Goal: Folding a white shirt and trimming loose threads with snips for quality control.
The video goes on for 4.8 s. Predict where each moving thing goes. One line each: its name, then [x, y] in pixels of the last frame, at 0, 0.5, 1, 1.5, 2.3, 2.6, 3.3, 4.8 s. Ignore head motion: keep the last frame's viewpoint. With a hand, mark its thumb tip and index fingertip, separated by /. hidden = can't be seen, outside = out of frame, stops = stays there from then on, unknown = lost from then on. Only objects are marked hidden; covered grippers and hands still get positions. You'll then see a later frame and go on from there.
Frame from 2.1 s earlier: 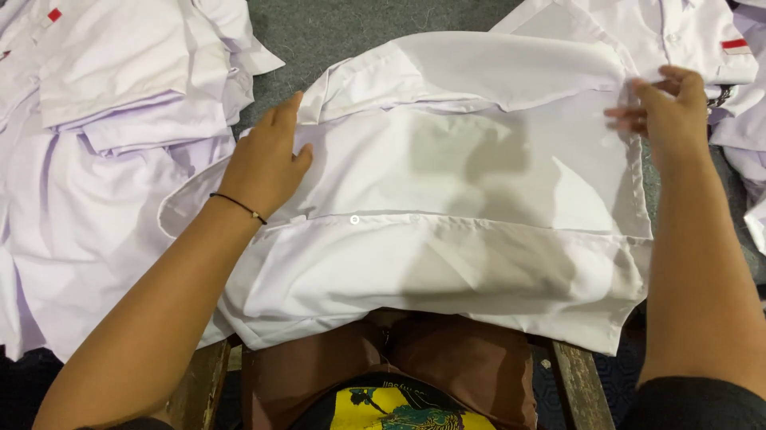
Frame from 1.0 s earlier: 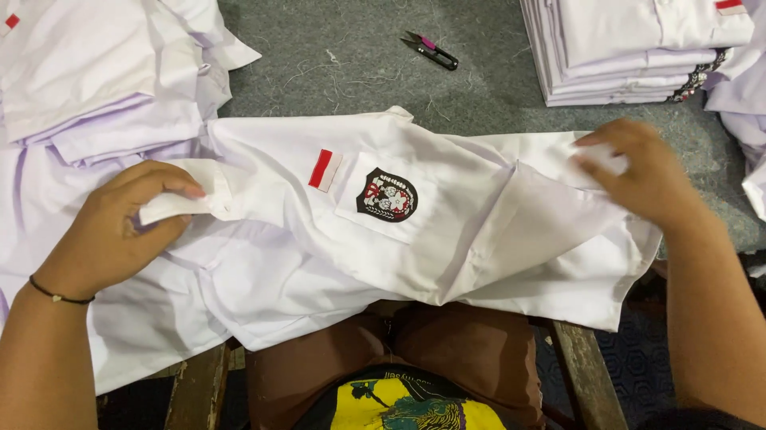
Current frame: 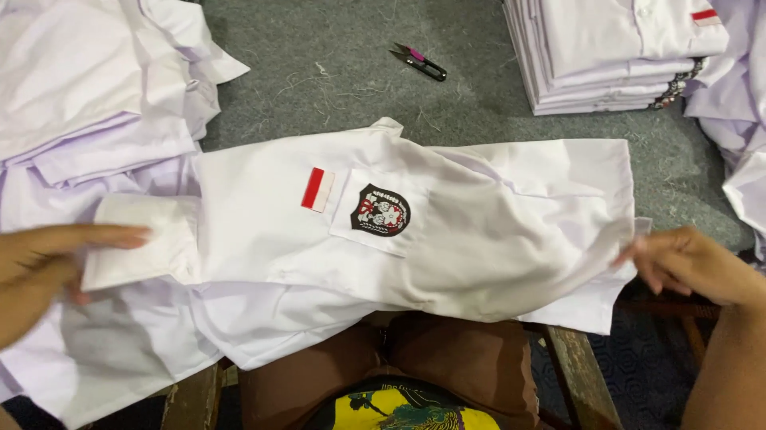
white shirt with crest pocket: [395, 245] [394, 247] [411, 243] [404, 197] [399, 200] [410, 205] [402, 204] [399, 190]
left hand: [79, 260]/[132, 242] [227, 118]/[229, 108] [261, 166]/[284, 128] [226, 106]/[206, 28] [197, 242]/[226, 178] [169, 229]/[200, 208] [183, 240]/[224, 188] [333, 160]/[334, 169]
right hand: [639, 248]/[618, 275] [608, 216]/[648, 231] [677, 127]/[677, 145] [633, 104]/[667, 48] [586, 150]/[604, 178] [606, 149]/[630, 177] [569, 146]/[573, 138] [332, 209]/[336, 202]

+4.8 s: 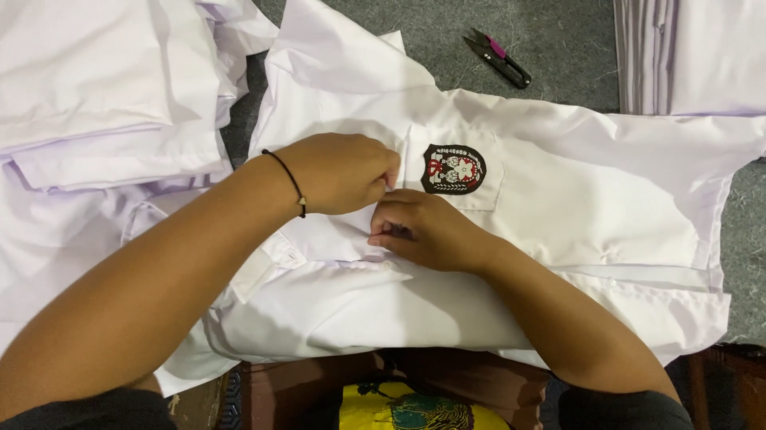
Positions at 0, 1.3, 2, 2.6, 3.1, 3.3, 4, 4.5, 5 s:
black and pink thread snips: [498, 59] [490, 56] [531, 32] [420, 194] [415, 214] [414, 215] [414, 221] [409, 226] [404, 224]
left hand: [385, 182]/[382, 189] [369, 229]/[380, 233] [375, 251]/[369, 252] [371, 259]/[366, 252] [376, 239]/[367, 235] [372, 232]/[361, 232] [363, 256]/[367, 234] [365, 253]/[358, 251] [368, 240]/[357, 247]
right hand: [376, 243]/[381, 235] [492, 71]/[502, 46] [538, 50]/[530, 17] [433, 181]/[408, 188] [424, 204]/[407, 214] [424, 205]/[405, 214] [416, 228]/[405, 221] [406, 234]/[402, 224] [404, 234]/[395, 222]

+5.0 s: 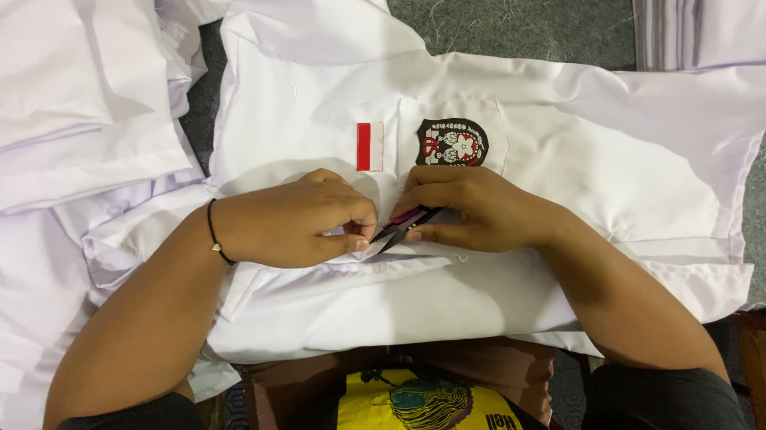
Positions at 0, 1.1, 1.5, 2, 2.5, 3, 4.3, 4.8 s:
left hand: [364, 242]/[353, 250] [364, 240]/[354, 246] [355, 250]/[361, 237] [368, 244]/[358, 249] [361, 239]/[353, 248] [359, 237]/[351, 247] [353, 235]/[345, 244] [343, 244]/[341, 243]
right hand: [405, 235]/[394, 221] [408, 229]/[401, 220] [413, 223]/[411, 215] [411, 223]/[410, 215] [403, 230]/[404, 217] stops

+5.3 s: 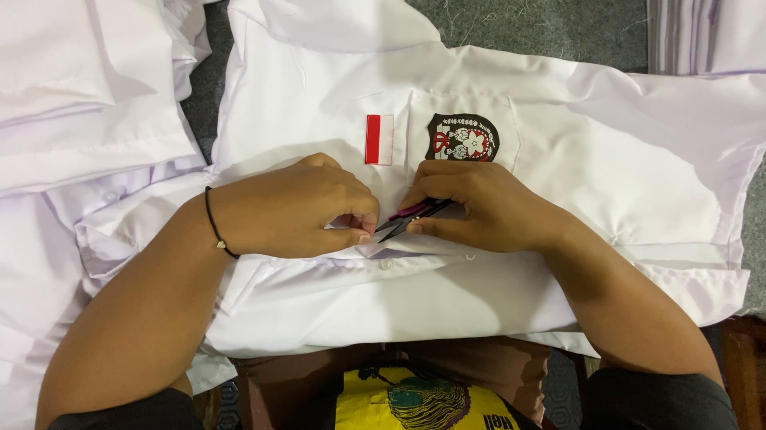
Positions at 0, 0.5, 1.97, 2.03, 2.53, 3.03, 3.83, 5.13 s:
black and pink thread snips: [406, 219] [400, 220] [433, 190] [445, 165] [562, 55] [566, 49] [537, 57] [517, 74]
left hand: [361, 240]/[354, 240] [362, 236]/[355, 239] [358, 176]/[367, 190] [355, 162]/[368, 178] [455, 3]/[452, 22] unknown
right hand: [407, 228]/[407, 216] [394, 232]/[395, 221] [422, 195]/[414, 191] [441, 167]/[431, 168] [586, 51]/[550, 89] [592, 48]/[555, 80] [559, 59]/[535, 92] [540, 67]/[520, 102]

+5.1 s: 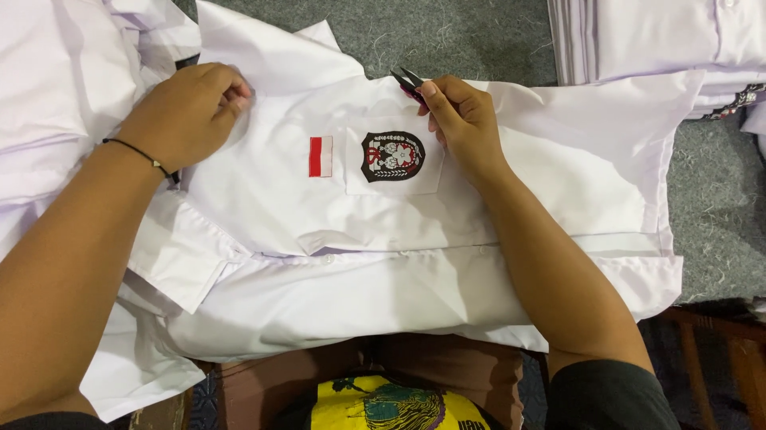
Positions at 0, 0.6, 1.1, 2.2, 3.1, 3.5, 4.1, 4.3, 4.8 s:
black and pink thread snips: [414, 91] [418, 84] [440, 69] [423, 75] [417, 77] [414, 79] [410, 82] [409, 84] [415, 80]
left hand: [234, 104]/[244, 103] [242, 79]/[251, 90] outside/[312, 4] [338, 122]/[344, 109] [333, 121]/[338, 116] [330, 110]/[339, 113] [309, 111]/[319, 107] [295, 111]/[312, 105] [341, 131]/[347, 120]
right hand: [428, 84]/[424, 113] [432, 80]/[427, 109] [456, 69]/[444, 101] [442, 76]/[425, 94] [435, 78]/[419, 90] [430, 80]/[419, 96] [425, 82]/[422, 105] [425, 83]/[421, 105] [430, 80]/[422, 99]

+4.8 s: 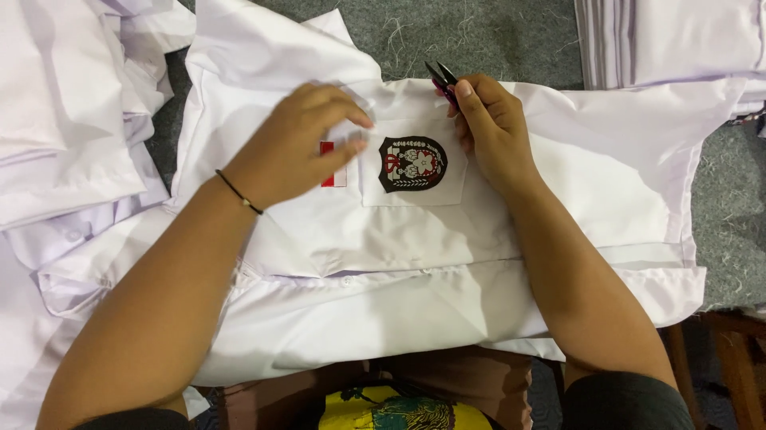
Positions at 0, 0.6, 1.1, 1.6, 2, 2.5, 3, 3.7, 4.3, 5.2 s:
black and pink thread snips: [444, 85] [475, 136] [460, 164] [465, 153] [456, 168] [463, 143] [467, 125] [477, 190] [467, 214] [449, 217]
left hand: [363, 142]/[368, 129] [384, 191]/[393, 163] [383, 186]/[389, 157] [384, 184]/[389, 158] [384, 184]/[389, 158] [385, 183]/[391, 157] [425, 273]/[418, 252] [413, 233]/[409, 241] [424, 251]/[416, 239] [413, 240]/[405, 245]
right hand: [463, 86]/[450, 106] [449, 153]/[458, 149] [449, 178]/[442, 167] [459, 168]/[453, 160] [453, 179]/[445, 167] [453, 160]/[449, 154] [450, 139]/[463, 148] [475, 186]/[460, 202] [466, 216]/[460, 224] [448, 221]/[448, 221]

